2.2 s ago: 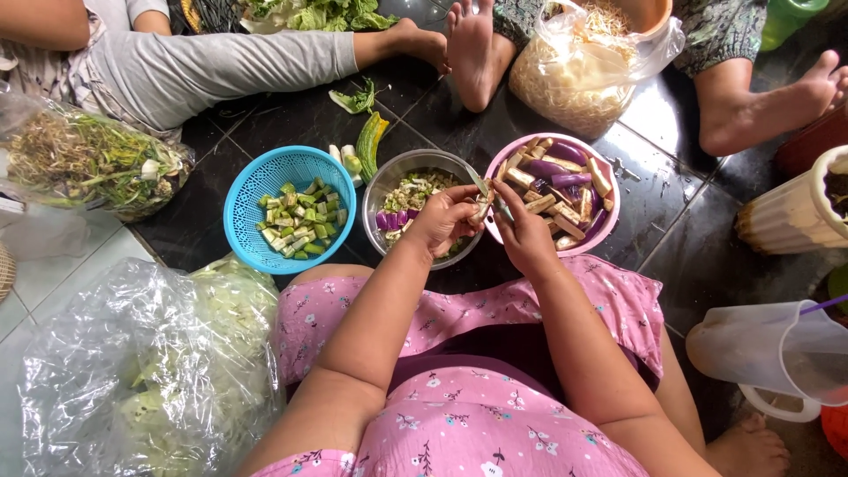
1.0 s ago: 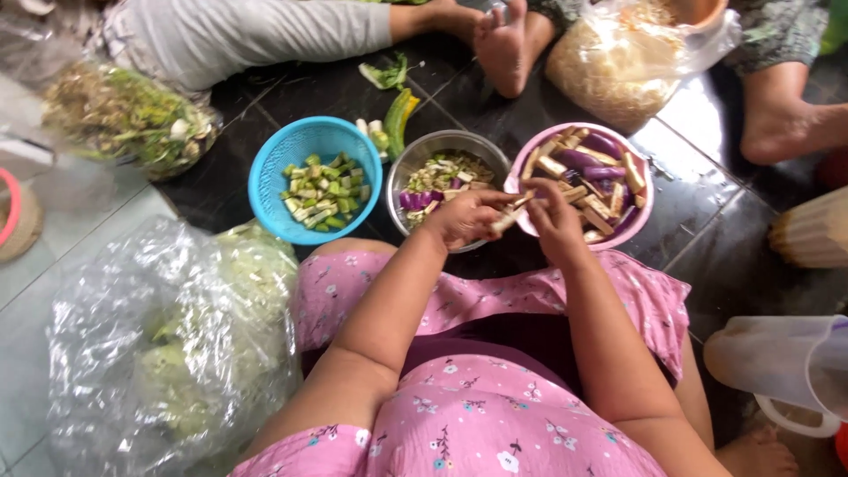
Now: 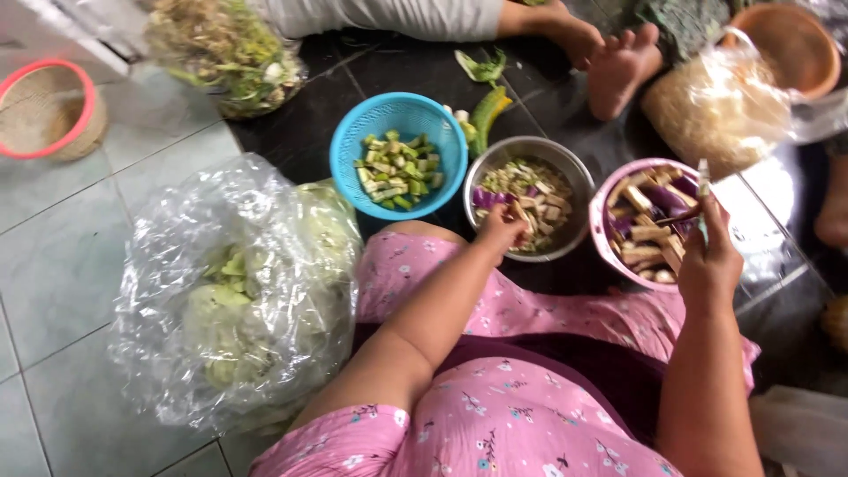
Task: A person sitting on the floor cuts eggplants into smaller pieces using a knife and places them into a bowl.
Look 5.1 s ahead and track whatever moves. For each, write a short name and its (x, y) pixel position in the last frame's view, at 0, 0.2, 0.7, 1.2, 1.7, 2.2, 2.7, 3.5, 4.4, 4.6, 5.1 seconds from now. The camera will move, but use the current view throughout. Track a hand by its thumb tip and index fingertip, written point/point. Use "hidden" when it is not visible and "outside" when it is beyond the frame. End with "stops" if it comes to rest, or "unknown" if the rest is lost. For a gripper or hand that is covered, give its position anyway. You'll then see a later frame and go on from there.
small kitchen knife: (704, 192) (611, 144) outside outside (462, 134) (558, 225) (547, 226) (549, 226) hidden hidden hidden
eggplant strip: (519, 215) (527, 218) (542, 240) (550, 252) (542, 222) (543, 222) (539, 219) (541, 224) (550, 230) hidden hidden
left hand: (526, 224)/(516, 211) (531, 227)/(524, 212) (546, 254)/(540, 233) (554, 258)/(550, 243) (541, 235)/(544, 214) (536, 232)/(529, 216) (531, 228)/(530, 217) (530, 227)/(529, 228) (536, 232)/(536, 235) (531, 229)/(531, 230) (592, 225)/(607, 207)
right hand: (696, 242)/(704, 198) (628, 191)/(615, 158) outside (338, 21)/outside (574, 248)/(581, 217) (559, 236)/(564, 208) (552, 234)/(560, 204) (551, 238)/(556, 210) (551, 236)/(561, 225) (584, 220)/(602, 204) (719, 211)/(759, 196)

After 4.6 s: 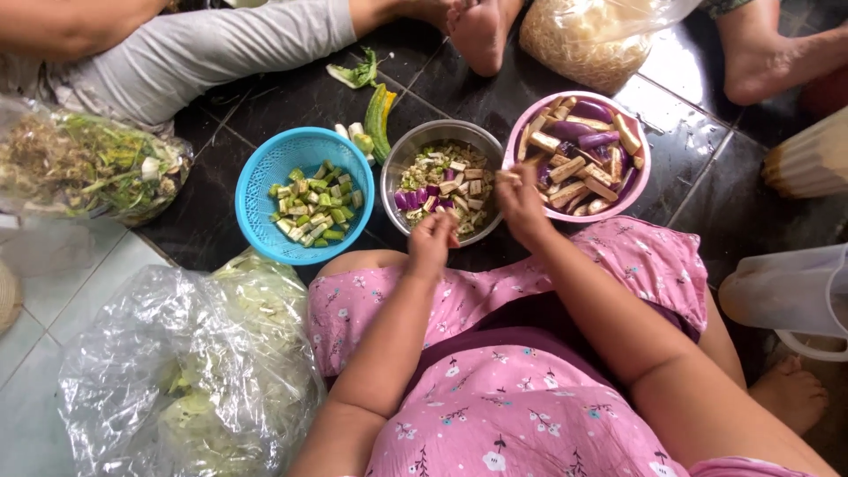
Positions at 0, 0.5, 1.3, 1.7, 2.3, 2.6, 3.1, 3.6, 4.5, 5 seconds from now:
small kitchen knife: hidden hidden (616, 123) (554, 144) (551, 140) (555, 142) (550, 149) (542, 153) hidden hidden
eggplant strip: hidden hidden (535, 155) (539, 139) (543, 140) (547, 143) (547, 145) (542, 147) (504, 179) hidden
left hand: (449, 216)/(452, 215) (508, 186)/(514, 164) (528, 163)/(535, 146) (536, 152)/(532, 136) (534, 149)/(533, 136) (535, 150)/(535, 140) (536, 147)/(533, 143) (531, 155)/(531, 149) (505, 180)/(504, 176) (502, 178)/(504, 172)
right hand: (492, 189)/(504, 166) (601, 139)/(632, 110) (623, 133)/(615, 117) (562, 151)/(565, 119) (555, 154)/(559, 122) (559, 155)/(570, 112) (553, 159)/(561, 120) (547, 160)/(548, 138) (591, 126)/(592, 124) (567, 134)/(563, 122)

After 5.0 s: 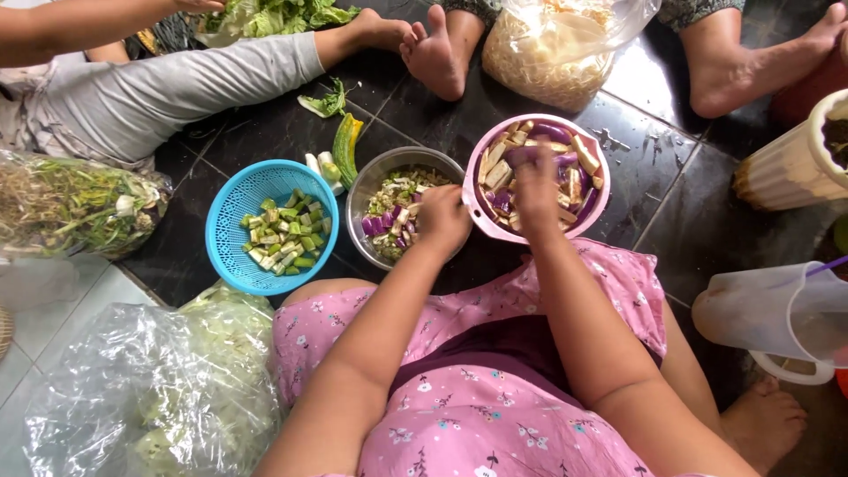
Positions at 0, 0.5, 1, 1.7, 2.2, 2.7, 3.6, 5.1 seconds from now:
small kitchen knife: hidden hidden (487, 176) (480, 183) (471, 189) (504, 171) (573, 134) (479, 170)
eggplant strip: hidden (513, 189) (488, 176) (480, 183) (471, 189) (442, 219) hidden hidden
left hand: (469, 203)/(470, 198) (512, 201)/(509, 187) (483, 178)/(481, 171) (475, 187)/(475, 183) (466, 193)/(466, 188) (443, 218)/(442, 210) (521, 221)/(515, 213) (479, 179)/(478, 172)
right hand: (510, 167)/(505, 156) (556, 160)/(551, 137) (497, 188)/(489, 151) (485, 187)/(480, 171) (474, 196)/(472, 180) (471, 188)/(473, 177) (575, 149)/(584, 123) (494, 186)/(487, 155)

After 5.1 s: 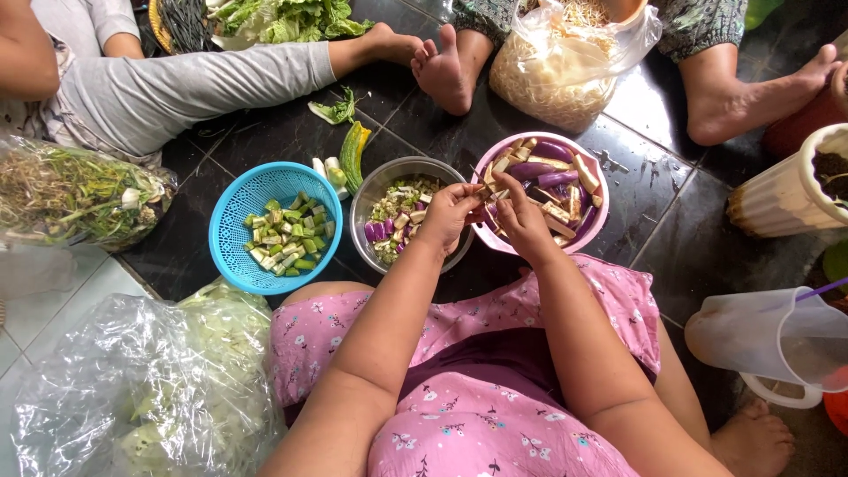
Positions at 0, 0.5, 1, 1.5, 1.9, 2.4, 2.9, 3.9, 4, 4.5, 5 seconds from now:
small kitchen knife: (486, 187) (486, 196) (544, 186) (600, 175) (651, 168) (651, 172) (638, 167) hidden hidden (525, 159) (526, 157)
eggplant strip: (490, 193) (489, 200) (442, 213) hidden hidden hidden hidden hidden hidden hidden hidden
eggplant strip: hidden hidden hidden hidden hidden hidden hidden (514, 176) (522, 170) (524, 163) (531, 162)
left hand: (484, 195)/(484, 188) (489, 204)/(489, 194) (450, 221)/(446, 214) (448, 219)/(445, 208) (481, 224)/(473, 190) (492, 234)/(479, 216) (495, 193)/(487, 184) (513, 183)/(513, 174) (514, 180)/(518, 171) (514, 174)/(517, 167) (526, 178)/(528, 176)
right hand: (500, 202)/(494, 173) (488, 202)/(485, 190) (490, 196)/(492, 188) (619, 164)/(629, 152) (636, 173)/(647, 164) (632, 175)/(645, 167) (615, 173)/(620, 163) (558, 172)/(550, 155) (545, 178)/(541, 155) (543, 180)/(542, 146) (538, 177)/(541, 149)

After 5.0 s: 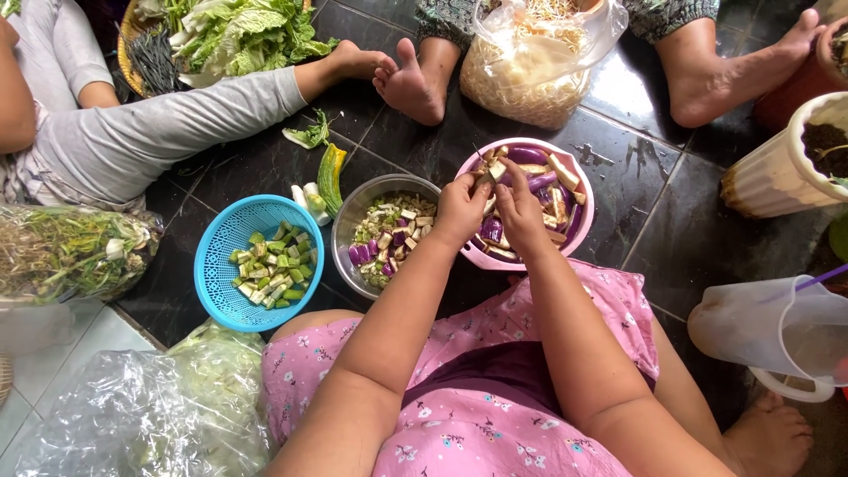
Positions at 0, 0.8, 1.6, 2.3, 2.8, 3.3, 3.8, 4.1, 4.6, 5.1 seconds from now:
small kitchen knife: (485, 167) (487, 181) (517, 169) (542, 160) (515, 174) (488, 189) (482, 188) (487, 190) (480, 189) (501, 181)
eggplant strip: (492, 171) (492, 178) (398, 227) hidden hidden hidden hidden hidden hidden hidden
eggplant strip: hidden hidden hidden hidden (485, 187) (485, 183) (485, 182) (491, 186) (483, 188) (418, 212)
left hand: (489, 187)/(492, 185) (488, 191)/(490, 186) (392, 225)/(386, 216) (470, 205)/(478, 177) (483, 204)/(480, 184) (481, 200)/(482, 184) (477, 194)/(481, 184) (487, 194)/(488, 184) (479, 190)/(481, 187) (429, 217)/(423, 204)
right hand: (498, 186)/(499, 157) (497, 187)/(497, 163) (492, 165)/(476, 171) (542, 171)/(547, 154) (511, 186)/(515, 159) (501, 196)/(498, 161) (491, 196)/(496, 152) (489, 197)/(502, 151) (483, 196)/(481, 179) (461, 211)/(467, 198)

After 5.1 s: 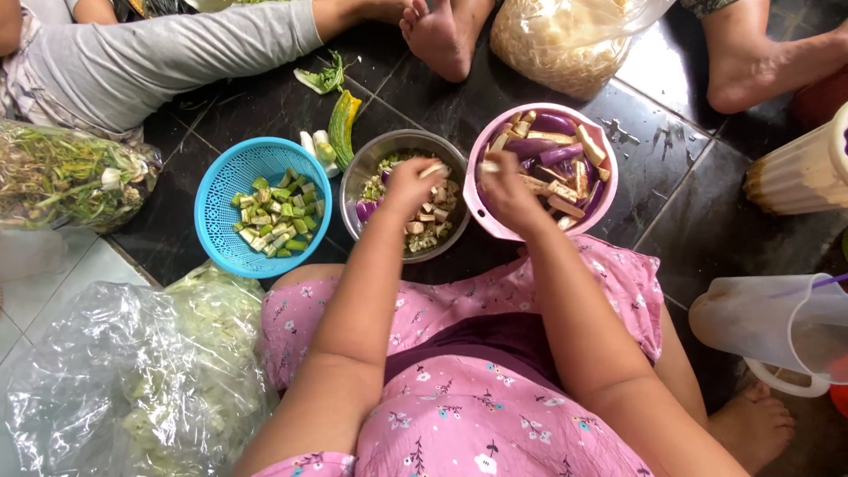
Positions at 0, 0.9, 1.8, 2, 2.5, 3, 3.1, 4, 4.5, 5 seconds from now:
small kitchen knife: (528, 141) (572, 130) (557, 128) (553, 127) (509, 160) (497, 151) (499, 152) (498, 150) (495, 155) (480, 173)
eggplant strip: hidden hidden (514, 164) (518, 169) (497, 156) (503, 152) (504, 153) (504, 149) (504, 155) (494, 165)
left hand: (443, 175)/(438, 162) (499, 196)/(502, 191) (508, 163)/(506, 155) (524, 180)/(521, 159) (496, 160)/(497, 153) (497, 158)/(499, 155) (496, 158)/(498, 157) (490, 155)/(494, 151) (488, 164)/(493, 158) (479, 183)/(487, 180)
right hand: (481, 170)/(486, 157) (580, 137)/(573, 122) (523, 164)/(537, 145) (537, 152)/(541, 144) (516, 160)/(513, 126) (508, 167)/(507, 129) (506, 165)/(506, 131) (507, 165)/(509, 132) (504, 167)/(502, 140) (485, 173)/(490, 159)

